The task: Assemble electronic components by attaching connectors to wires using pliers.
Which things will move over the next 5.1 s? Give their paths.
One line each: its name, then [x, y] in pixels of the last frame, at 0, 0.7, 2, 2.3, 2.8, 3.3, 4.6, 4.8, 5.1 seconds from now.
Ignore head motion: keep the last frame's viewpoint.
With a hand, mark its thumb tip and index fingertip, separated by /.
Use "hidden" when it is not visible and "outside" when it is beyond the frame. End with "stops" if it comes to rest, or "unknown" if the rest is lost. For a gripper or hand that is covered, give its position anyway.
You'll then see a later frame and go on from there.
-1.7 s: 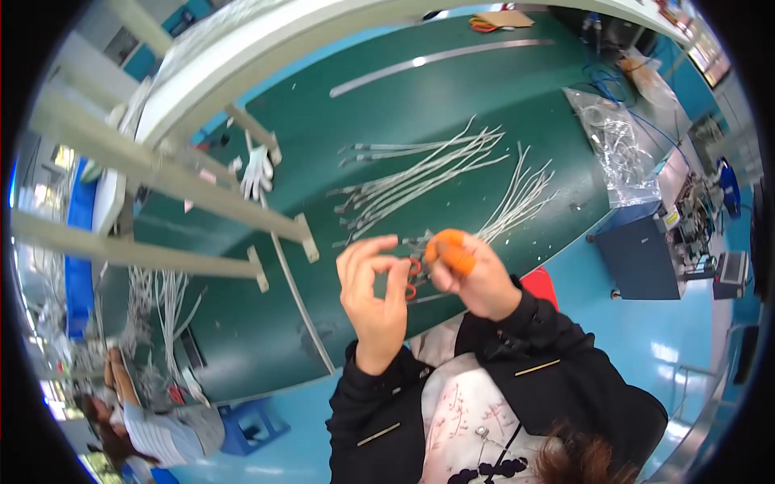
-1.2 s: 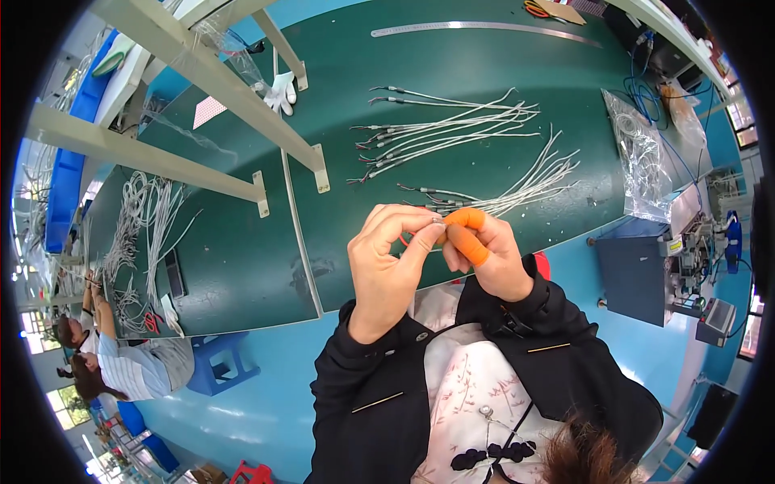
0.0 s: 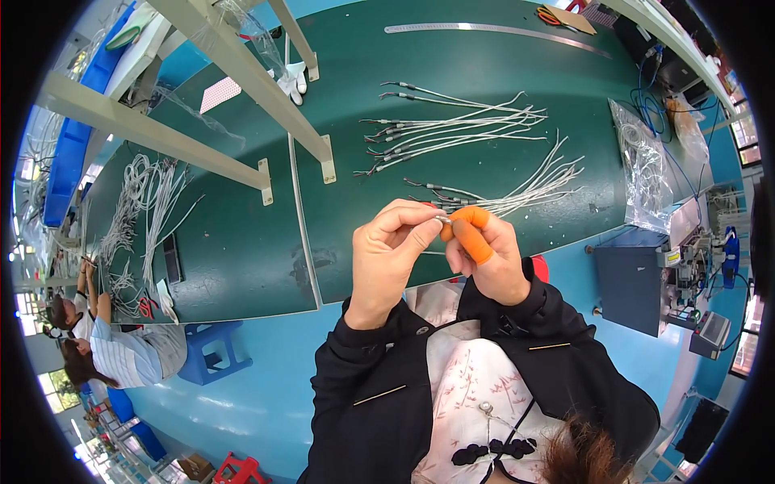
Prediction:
grey cable with connector: [442, 221] [442, 231] [425, 239] [440, 258] [427, 251] [393, 286] [472, 251] [455, 210] [486, 251]
left hand: [438, 227]/[439, 216] [434, 234]/[434, 219] [414, 234]/[408, 227] [409, 242]/[403, 217] [408, 248]/[409, 239] [396, 274]/[390, 273] [451, 199]/[459, 200] [449, 201]/[459, 198] [459, 197]/[461, 181]
right hand: [457, 224]/[445, 235] [457, 224]/[446, 229] [433, 234]/[431, 220] [444, 221]/[442, 208] [435, 242]/[437, 233] [425, 274]/[428, 262] [459, 210]/[441, 216] [455, 215]/[442, 219] [485, 198]/[477, 201]

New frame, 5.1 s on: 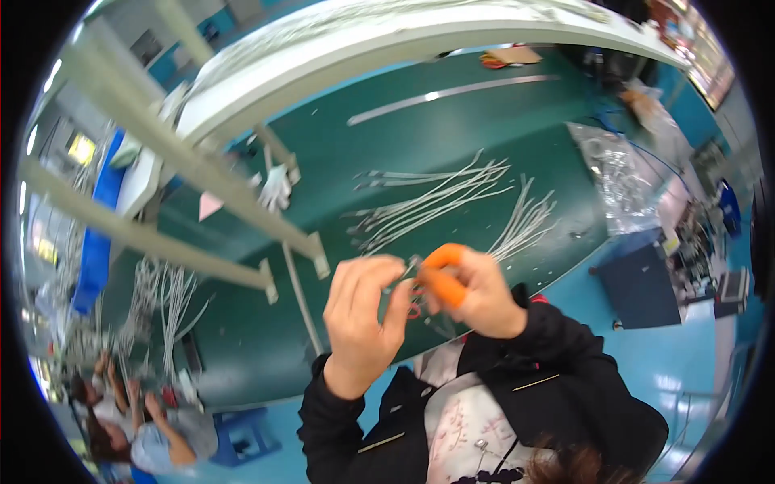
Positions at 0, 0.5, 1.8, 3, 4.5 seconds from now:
grey cable with connector: [434, 317] [403, 326] [393, 343] [409, 328] [377, 317]
left hand: [400, 281]/[395, 269] [390, 306]/[377, 288] [387, 349]/[386, 348] [393, 303]/[390, 289] [364, 312]/[364, 310]
right hand: [424, 274]/[421, 278] [403, 299]/[403, 292] [402, 345]/[400, 335] [404, 300]/[399, 293] [382, 322]/[382, 307]

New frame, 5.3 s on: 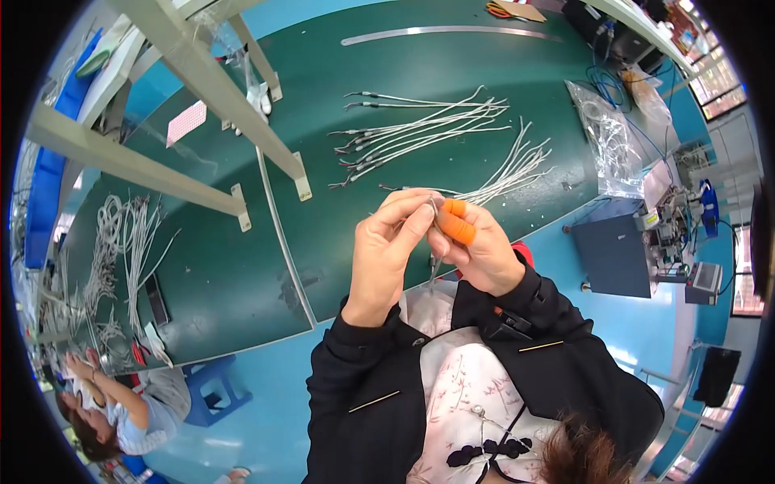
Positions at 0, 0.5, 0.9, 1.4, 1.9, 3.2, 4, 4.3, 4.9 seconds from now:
grey cable with connector: [434, 257] [435, 236] [437, 219] [436, 230] [444, 241] [439, 238] [445, 233] [462, 239] [470, 250]
left hand: [425, 212]/[435, 201] [433, 197]/[433, 191] [433, 196]/[435, 194] [434, 198]/[439, 195] [444, 208]/[441, 202] [439, 200]/[458, 211] [451, 193]/[462, 191] [445, 192]/[453, 192] [451, 182]/[457, 180]
right hand: [448, 212]/[430, 217] [465, 180]/[448, 162] [462, 190]/[443, 172] [461, 203]/[442, 179] [472, 204]/[458, 187] [470, 204]/[456, 182] [477, 203]/[470, 174] [476, 194]/[464, 169] [483, 175]/[471, 165]

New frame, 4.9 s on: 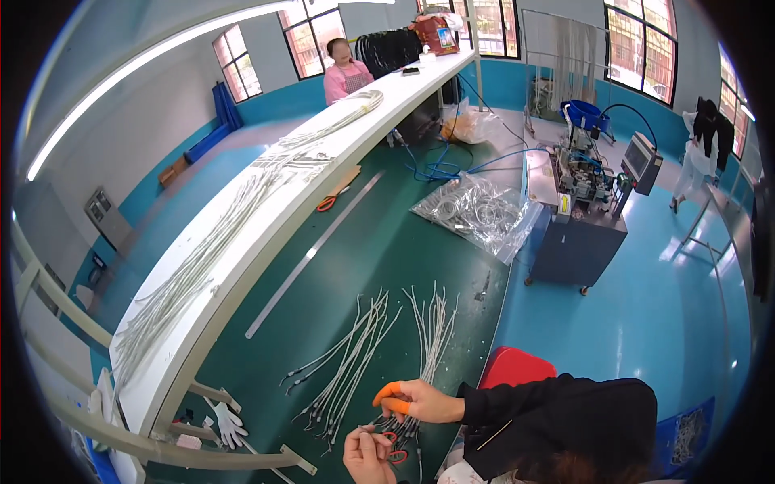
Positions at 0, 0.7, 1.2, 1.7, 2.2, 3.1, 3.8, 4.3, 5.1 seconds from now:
grey cable with connector: [418, 457] [397, 458] [352, 469] outside [358, 476] [359, 473] outside outside outside
red-handled scissors: [392, 448] [392, 448] [392, 448] [392, 448] [392, 448] [392, 448] [392, 448] [388, 453] outside
left hand: [367, 434]/[370, 428] [350, 436]/[354, 432] [339, 466]/[354, 462] [340, 482]/[355, 477] [357, 478]/[362, 471] [357, 472]/[354, 468] [342, 482]/[345, 477] outside outside
right hand: [386, 405]/[374, 403] [374, 397]/[360, 391] [360, 444]/[328, 432] [368, 469]/[335, 457] [378, 473]/[344, 452] [381, 468]/[348, 445] [373, 430]/[362, 423] [389, 448]/[384, 438] outside/[348, 476]

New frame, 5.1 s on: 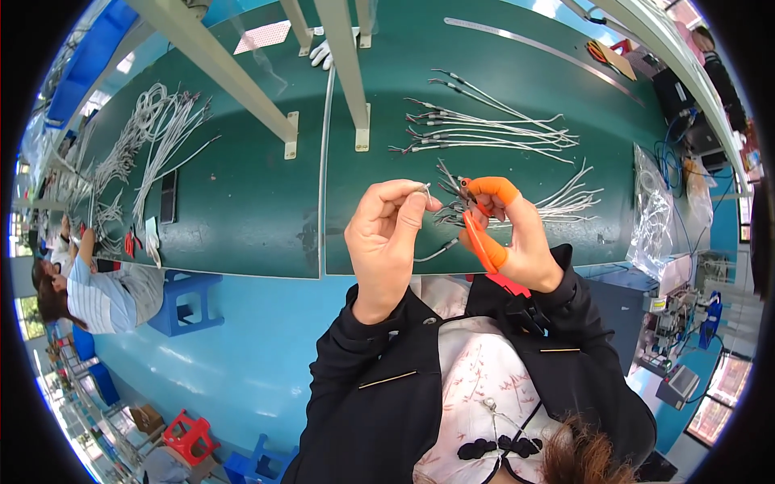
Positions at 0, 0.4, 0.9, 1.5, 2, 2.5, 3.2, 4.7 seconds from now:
grey cable with connector: [424, 258] [434, 252] [431, 252] [430, 240] [423, 253] [432, 248] [431, 244] [428, 237]
red-handled scissors: [469, 212] [475, 218] [472, 220] [467, 217] [447, 201] [444, 214] stops
left hand: [422, 199]/[420, 188] [438, 204]/[435, 190] [432, 205]/[431, 194] [419, 200]/[419, 190] [415, 201]/[423, 194] [427, 220]/[429, 216] [445, 256]/[460, 242] [461, 246]/[463, 240]
right hand: [468, 234]/[469, 191] [471, 238]/[477, 192] [469, 234]/[475, 191] [469, 232]/[476, 195] [452, 210]/[458, 190] [459, 212]/[459, 194] [477, 249]/[474, 237] [484, 244]/[481, 235]

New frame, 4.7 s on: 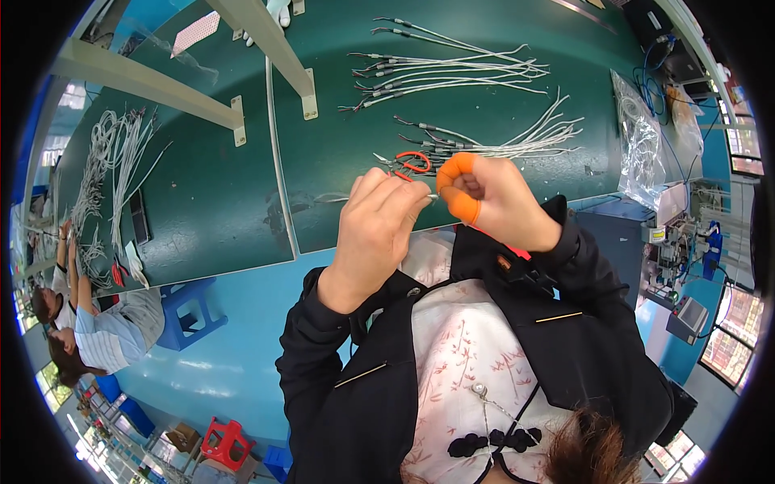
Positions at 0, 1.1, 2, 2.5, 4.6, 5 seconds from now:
grey cable with connector: [381, 198] [395, 214] [330, 267] [385, 193] [471, 80] [463, 83]
left hand: [422, 201]/[423, 194] [394, 179]/[384, 162] [393, 187]/[382, 177] [389, 201]/[381, 182] [403, 83]/[400, 81] [456, 141]/[458, 133]
right hand: [449, 194]/[444, 185] [413, 178]/[400, 167] [416, 176]/[406, 176] [412, 169]/[406, 168] [537, 84]/[534, 84] [565, 139]/[554, 138]

